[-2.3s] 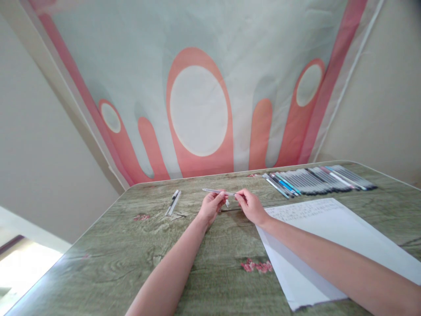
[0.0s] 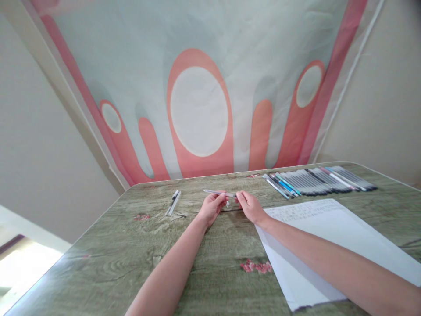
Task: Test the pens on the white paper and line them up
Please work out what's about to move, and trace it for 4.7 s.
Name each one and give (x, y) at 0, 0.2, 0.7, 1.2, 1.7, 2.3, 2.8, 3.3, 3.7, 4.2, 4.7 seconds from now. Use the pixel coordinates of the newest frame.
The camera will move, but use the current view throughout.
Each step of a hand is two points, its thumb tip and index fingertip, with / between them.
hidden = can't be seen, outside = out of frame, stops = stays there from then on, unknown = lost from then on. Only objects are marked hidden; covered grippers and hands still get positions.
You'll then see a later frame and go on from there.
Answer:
grey gel pen with black end: (220, 193) (220, 193) (220, 193) (222, 194) (236, 200) (287, 165) (304, 209) stops
left hand: (225, 195)/(225, 193) (225, 195)/(225, 193) (225, 195)/(225, 193) (226, 197)/(227, 194) (238, 202)/(239, 211) (272, 242)/(275, 240) (269, 235)/(272, 238) (267, 230)/(269, 235) stops
right hand: (238, 195)/(237, 202) (237, 196)/(237, 202) (237, 196)/(237, 203) (238, 194)/(239, 204) (236, 202)/(229, 198) (275, 170)/(271, 170) (292, 212)/(295, 216) stops

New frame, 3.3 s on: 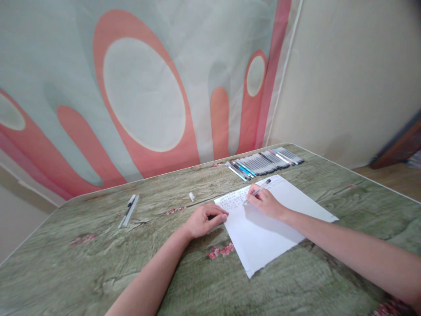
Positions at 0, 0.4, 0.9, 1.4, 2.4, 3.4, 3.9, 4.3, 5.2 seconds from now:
grey gel pen with black end: (257, 191) (257, 192) (258, 192) (258, 191) (258, 191) (261, 192) (232, 206) (219, 220) (219, 217)
translucent pen cap: (191, 197) (191, 197) (191, 197) (191, 197) (191, 197) (197, 199) (200, 200) (197, 203) (201, 202)
left hand: (227, 218)/(230, 222) (227, 219)/(229, 223) (226, 218)/(229, 222) (227, 218)/(230, 222) (226, 219)/(230, 223) (193, 195)/(190, 195) (199, 198)/(198, 197) (194, 199)/(193, 198) (199, 200)/(199, 198)
right hand: (249, 196)/(252, 200) (250, 196)/(252, 199) (250, 196)/(251, 199) (250, 196)/(252, 199) (250, 195)/(253, 199) (248, 195)/(247, 196) (229, 209)/(222, 206) (224, 224)/(212, 219) (223, 222)/(211, 218)

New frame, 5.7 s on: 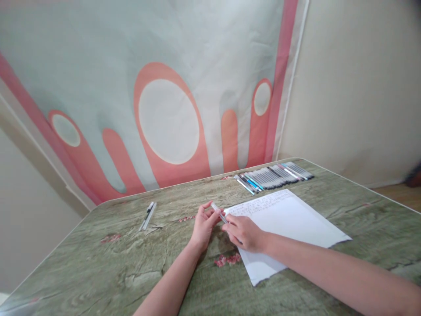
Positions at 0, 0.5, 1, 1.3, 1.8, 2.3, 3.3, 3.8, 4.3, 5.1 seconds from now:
grey gel pen with black end: (228, 224) (223, 220) (223, 203) (241, 187) stops
translucent pen cap: (214, 207) (209, 206) (211, 193) (232, 180) hidden hidden hidden hidden hidden hidden
translucent grey pen barrel: (150, 217) (150, 217) (150, 217) (150, 217) (150, 217) (153, 209) (193, 221) (205, 224) (218, 226) (218, 226)
thin black ink refill: (145, 219) (145, 219) (145, 219) (145, 219) (145, 219) (145, 219) (145, 219) (145, 219) (145, 219) (217, 226)
left hand: (219, 212)/(213, 204) (214, 209)/(207, 202) (209, 207)/(198, 200) (209, 207)/(203, 203) (198, 209)/(196, 203) (156, 213)/(154, 204) (199, 234)/(196, 219) (231, 228)/(224, 212) (206, 219)/(209, 214) (219, 231)/(216, 225)
right hand: (231, 234)/(225, 233) (227, 236)/(221, 227) (236, 209)/(233, 207) (248, 191)/(247, 191) (244, 197)/(246, 195) (238, 207)/(234, 205) (238, 207)/(235, 206) (238, 206)/(235, 206) (238, 207)/(235, 207) (230, 228)/(221, 226)

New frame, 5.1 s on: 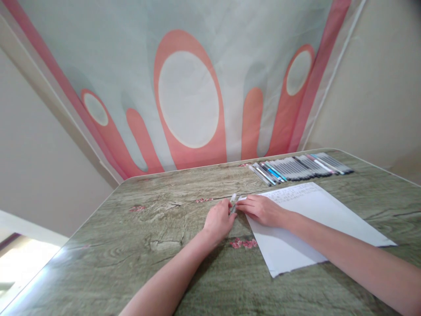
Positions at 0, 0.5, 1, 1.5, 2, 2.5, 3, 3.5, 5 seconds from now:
translucent grey pen barrel: (235, 208) (236, 210) (237, 214) (255, 196) (257, 211) (261, 206) (270, 179) (270, 179) (247, 194)
thin black ink refill: (232, 209) (235, 208) (232, 200) (229, 192) (219, 191) (227, 191) (254, 199) (253, 198) (245, 196)
left hand: (234, 214)/(231, 208) (231, 220)/(231, 217) (230, 222)/(233, 219) (233, 203)/(232, 201) (228, 195)/(227, 194) (234, 198)/(236, 197) (248, 211)/(253, 212) (247, 210)/(253, 211) (243, 204)/(240, 199)
right hand: (246, 212)/(237, 210) (245, 213)/(239, 213) (245, 210)/(243, 211) (253, 196)/(247, 191) (251, 211)/(241, 205) (252, 202)/(244, 196) (268, 182)/(272, 166) (269, 181)/(275, 165) (254, 195)/(246, 186)

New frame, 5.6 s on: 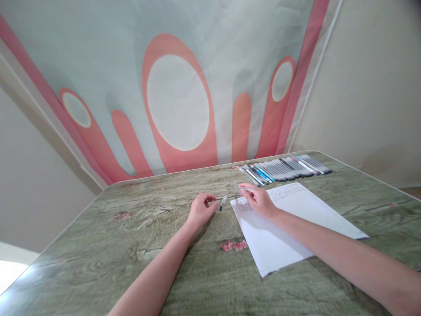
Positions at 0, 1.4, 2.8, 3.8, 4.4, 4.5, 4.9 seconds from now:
translucent grey pen barrel: (249, 192) (238, 201) (229, 196) (232, 198) stops
thin black ink refill: (249, 192) (236, 204) (227, 198) (231, 199) stops
black pen end plug: (221, 208) hidden (244, 184) (242, 189) stops
left hand: (217, 203)/(216, 201) (232, 207)/(233, 204) (228, 204)/(228, 199) (229, 206)/(230, 202) (228, 206)/(229, 203) (227, 206)/(229, 203) (225, 205)/(230, 202)
right hand: (243, 192)/(239, 187) (234, 206)/(235, 207) (247, 185)/(244, 182) (245, 191)/(240, 189) (243, 191)/(243, 195) (243, 191)/(246, 198) (245, 188)/(244, 194)

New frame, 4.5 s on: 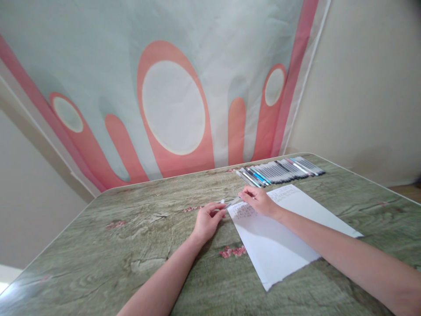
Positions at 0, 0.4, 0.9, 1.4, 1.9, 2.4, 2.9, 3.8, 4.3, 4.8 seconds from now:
translucent grey pen barrel: (230, 204) (230, 203) (231, 203) (232, 203) (232, 202) (232, 202) (239, 205) (276, 200) stops
thin black ink refill: (229, 205) (228, 204) (230, 203) (232, 203) (232, 202) (232, 202) (239, 205) (276, 200) stops
black pen end plug: (241, 197) (241, 196) hidden hidden hidden hidden (252, 199) (291, 193) stops
left hand: (226, 211)/(228, 207) (223, 210)/(228, 206) (225, 212)/(229, 207) (224, 212)/(228, 207) (223, 211)/(228, 206) (224, 211)/(228, 206) (232, 215)/(233, 208) (261, 257)/(261, 230) stops
right hand: (241, 195)/(244, 202) (243, 192)/(241, 197) (242, 193)/(247, 205) (241, 195)/(248, 207) (242, 195)/(247, 204) (241, 194)/(247, 205) (237, 203)/(231, 204) (265, 203)/(268, 207) stops

